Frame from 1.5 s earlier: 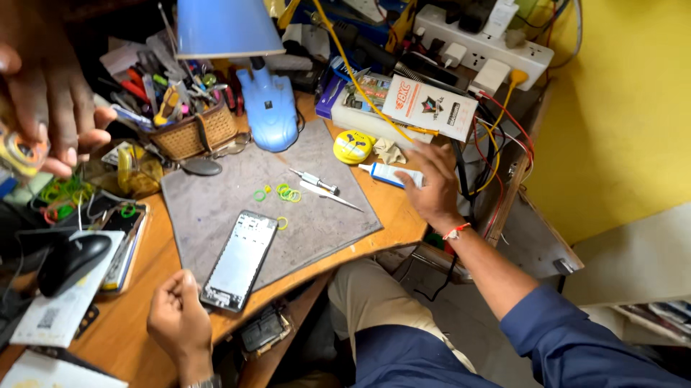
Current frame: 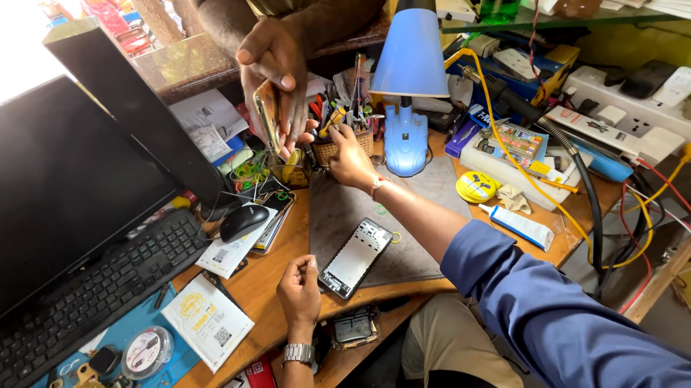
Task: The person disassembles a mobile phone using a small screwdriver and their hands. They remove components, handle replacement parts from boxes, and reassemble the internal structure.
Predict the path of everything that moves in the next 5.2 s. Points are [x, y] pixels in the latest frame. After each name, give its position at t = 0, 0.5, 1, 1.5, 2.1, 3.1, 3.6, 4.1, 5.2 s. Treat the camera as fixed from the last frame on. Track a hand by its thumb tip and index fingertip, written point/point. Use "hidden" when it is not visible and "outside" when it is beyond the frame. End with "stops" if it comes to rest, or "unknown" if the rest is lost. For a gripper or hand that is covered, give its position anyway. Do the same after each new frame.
small cream-handled brush: hidden [456, 219] [447, 199] [383, 203] [381, 199] [375, 200] [377, 201] [373, 201] [382, 206]
left hand: [313, 261]/[314, 260] [316, 266]/[315, 264] [368, 263]/[347, 244] stops
right hand: [335, 154]/[330, 123] [465, 206]/[458, 192] [422, 221]/[422, 217] [377, 218]/[377, 219] [375, 218]/[374, 219] [372, 218]/[373, 220] [370, 219]/[372, 222] [369, 220]/[373, 221] [376, 220]/[373, 217]

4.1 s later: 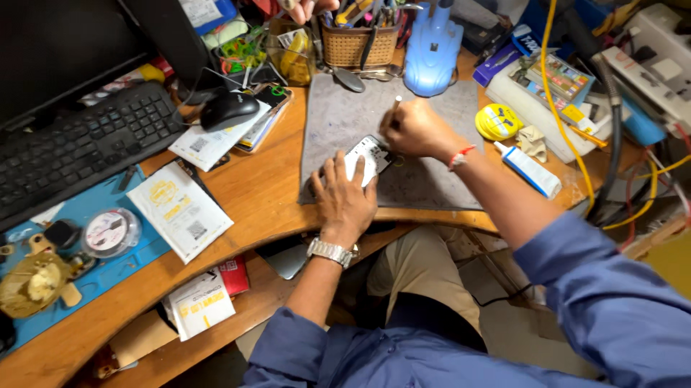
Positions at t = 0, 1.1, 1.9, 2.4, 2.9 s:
small cream-handled brush: [393, 111] [402, 118] [397, 113] [397, 118] [388, 137]
right hand: [384, 132]/[387, 135] [392, 134]/[389, 130] [385, 133]/[380, 130] [377, 135]/[376, 130] [377, 138]/[368, 136]

